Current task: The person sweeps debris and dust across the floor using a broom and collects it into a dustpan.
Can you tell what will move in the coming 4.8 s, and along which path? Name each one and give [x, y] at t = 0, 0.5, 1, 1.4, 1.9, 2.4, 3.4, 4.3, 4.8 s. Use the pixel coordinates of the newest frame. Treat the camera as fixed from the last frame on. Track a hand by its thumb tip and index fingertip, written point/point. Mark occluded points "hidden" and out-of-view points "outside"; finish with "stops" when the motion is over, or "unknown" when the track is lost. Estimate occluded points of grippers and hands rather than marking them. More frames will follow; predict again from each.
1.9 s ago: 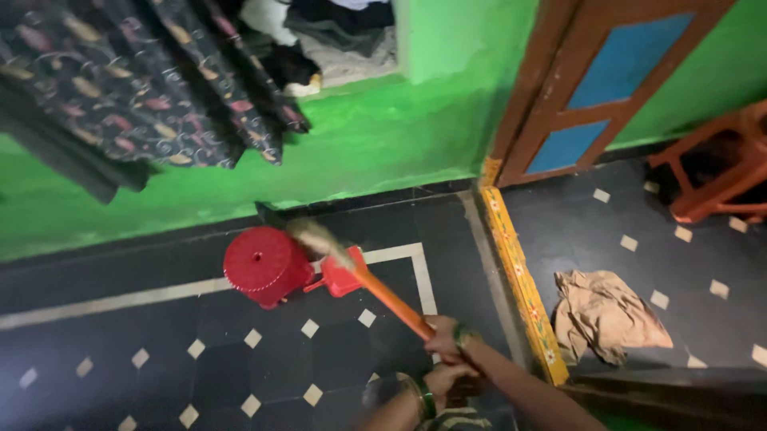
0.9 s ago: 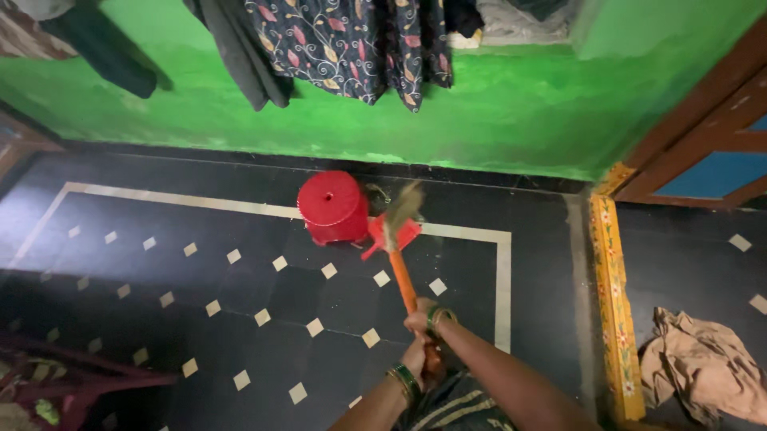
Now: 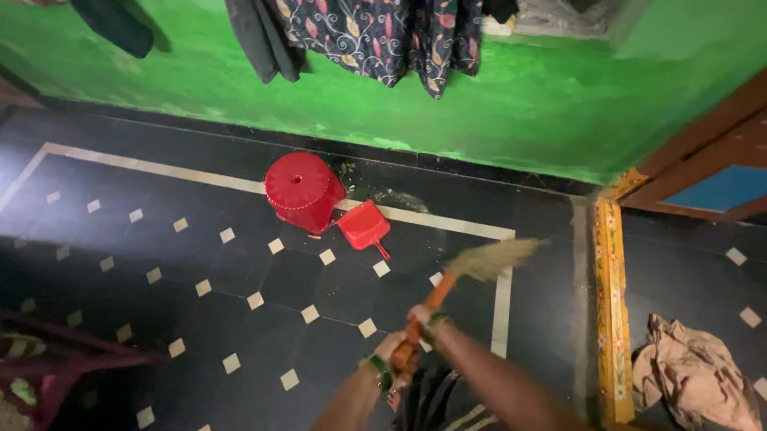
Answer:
grass broom with orange handle: [446, 285] [376, 239] [450, 316] [341, 279] [373, 248] [412, 266] [282, 251] [267, 221] [273, 214]
red plastic dustpan: [364, 226] [364, 226] [364, 226] [341, 214] [316, 195] stops
left hand: [406, 333]/[414, 347] [416, 351]/[418, 357] [422, 383]/[425, 385] [366, 372]/[365, 372] [406, 356]/[409, 358] [401, 319]/[403, 322] [394, 300]/[387, 295] [372, 203]/[363, 209] [347, 184]/[348, 191]
right hand: [406, 310]/[407, 315] [379, 303]/[385, 297] [414, 358]/[416, 363] [339, 341]/[342, 333] [373, 308]/[377, 303] [384, 298]/[386, 301] [330, 289]/[327, 283] [311, 225]/[324, 227] [278, 172]/[285, 170]

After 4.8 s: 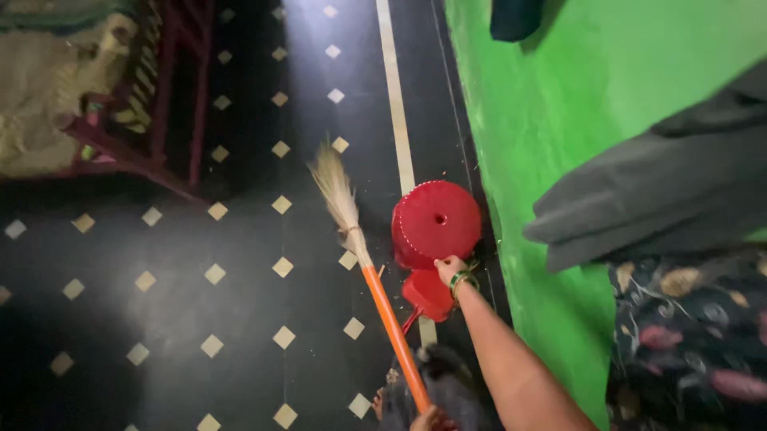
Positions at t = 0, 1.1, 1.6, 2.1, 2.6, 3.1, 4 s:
grass broom with orange handle: [373, 281] [336, 230] [356, 244] [334, 218] [315, 246] [256, 359] [347, 376]
red plastic stool: [436, 225] [453, 196] [289, 193] outside stops
left hand: [446, 383]/[438, 378] [391, 340]/[379, 343] [397, 339]/[382, 345] [403, 333]/[393, 331] [397, 348]/[395, 349] [338, 383]/[368, 388] outside
right hand: [433, 257]/[441, 260] [417, 210]/[447, 172] [260, 232]/[259, 185] [234, 373]/[190, 347] [350, 325]/[363, 320] [309, 403]/[310, 391] outside

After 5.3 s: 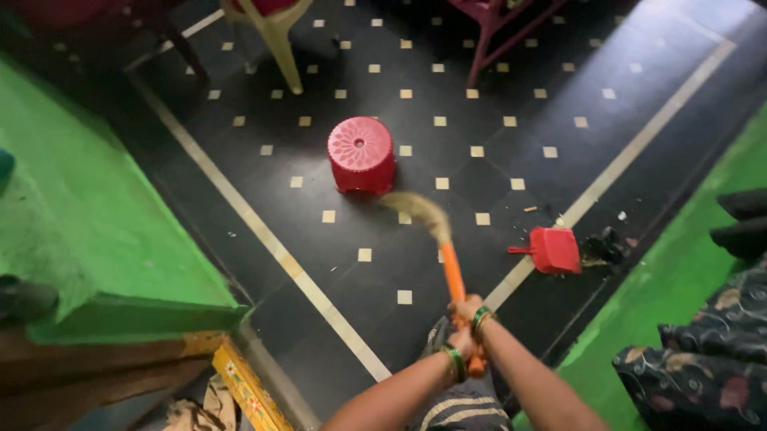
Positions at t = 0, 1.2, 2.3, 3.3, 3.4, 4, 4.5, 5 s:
grass broom with orange handle: [449, 257] [515, 295] [527, 163] [440, 55] [435, 32] [405, 18] outside [451, 2]
left hand: [461, 301]/[478, 320] [553, 357]/[575, 368] [512, 208]/[511, 217] [421, 104]/[419, 107] [412, 94]/[411, 97] [385, 65]/[383, 70] [386, 39]/[382, 39] [413, 42]/[408, 45]
right hand: [447, 303]/[450, 308] [515, 349]/[519, 346] [497, 191]/[503, 194] [413, 87]/[414, 79] [406, 77]/[410, 71] [376, 49]/[378, 41] [357, 29]/[354, 19] [411, 38]/[414, 32]

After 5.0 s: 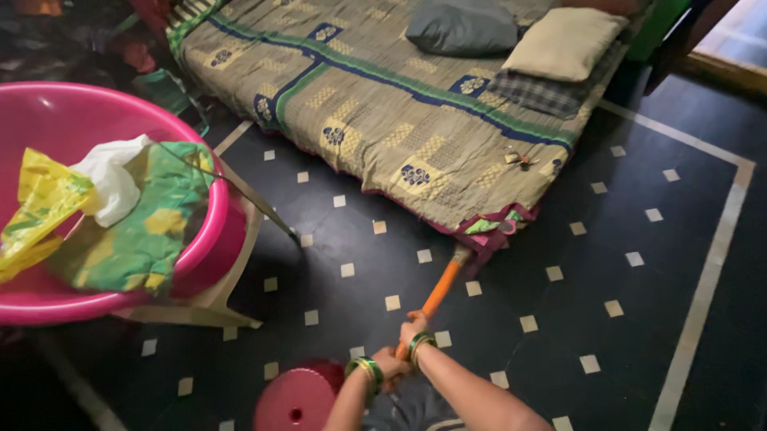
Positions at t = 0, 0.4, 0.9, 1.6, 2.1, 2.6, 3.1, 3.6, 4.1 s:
grass broom with orange handle: [448, 275] [415, 293] [552, 424] [613, 364] [630, 390] [659, 264] [657, 334] [728, 385] outside
left hand: [411, 373]/[404, 369] [435, 381]/[430, 380] outside [592, 419]/[577, 403] [603, 384]/[583, 373] [617, 324]/[599, 310] [632, 279]/[622, 264] [668, 373]/[665, 365] outside
right hand: [403, 323]/[406, 307] [405, 334]/[402, 323] outside [626, 425]/outside outside [658, 322]/[667, 330] [678, 396]/[690, 421] outside outside

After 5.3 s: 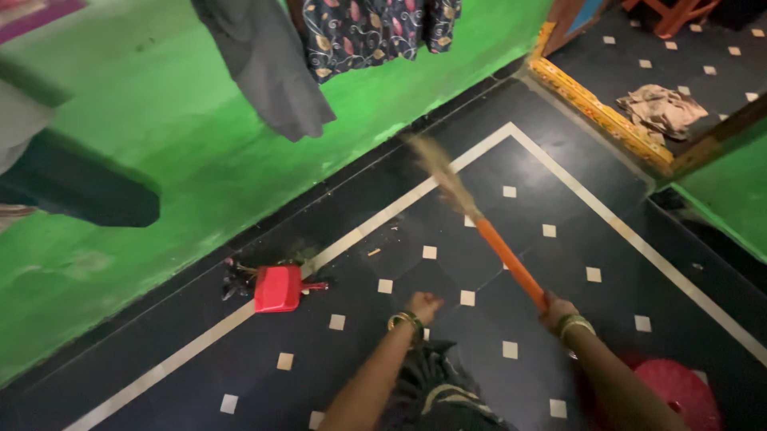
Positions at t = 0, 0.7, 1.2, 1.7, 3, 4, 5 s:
grass broom with orange handle: [489, 232] [393, 292] [469, 282] [321, 332] [378, 186] [326, 217] [301, 286]
red plastic dustpan: [278, 289] [278, 289] [278, 289] [220, 301] [173, 330] stops
left hand: [444, 297]/[434, 293] [437, 301]/[427, 303] [490, 308]/[493, 320] [386, 331]/[394, 337] [404, 195]/[412, 201] [354, 224]/[366, 218] [336, 319]/[343, 317]
right hand: [544, 309]/[544, 291] [459, 338]/[455, 329] [478, 334]/[479, 335] [399, 369]/[390, 356] [406, 210]/[408, 214] [378, 237]/[371, 235] [321, 329]/[325, 330]

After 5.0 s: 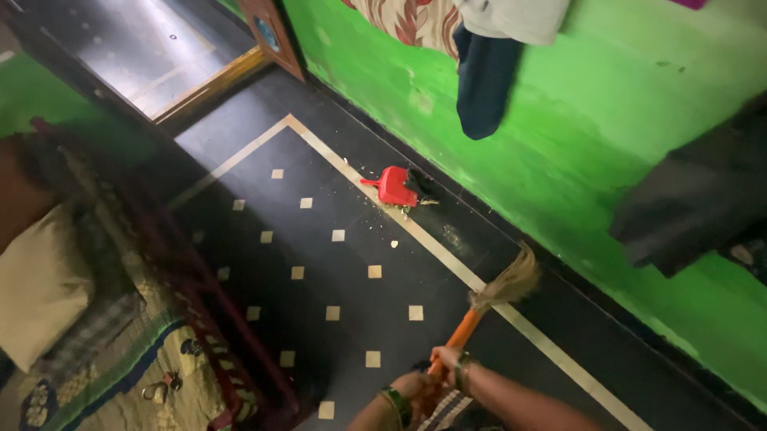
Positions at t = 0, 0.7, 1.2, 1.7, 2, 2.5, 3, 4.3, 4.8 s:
grass broom with orange handle: [467, 324] [372, 221] [402, 248] [339, 284] [324, 226] [352, 326] [316, 229] [338, 183] [320, 193]
red plastic dustpan: [397, 187] [324, 152] [289, 130] [289, 130] [289, 130] [289, 130] [289, 130] [289, 130] [284, 136]
crumpled black plastic bag: [421, 183] [348, 144] [319, 127] [319, 127] [319, 127] [319, 127] [319, 127] [311, 130] [300, 120]
left hand: [440, 377]/[443, 385] [393, 291]/[387, 288] [388, 316]/[387, 320] [309, 334]/[313, 339] [327, 312]/[325, 297] [311, 365]/[312, 372] [323, 313]/[319, 302] [363, 257]/[355, 248] [352, 258]/[349, 252]
right hand: [426, 356]/[426, 360] [367, 274]/[374, 262] [385, 283]/[385, 285] [304, 314]/[307, 316] [312, 272]/[317, 274] [313, 346]/[312, 351] [308, 274]/[314, 276] [343, 230]/[347, 230] [330, 239]/[337, 235]

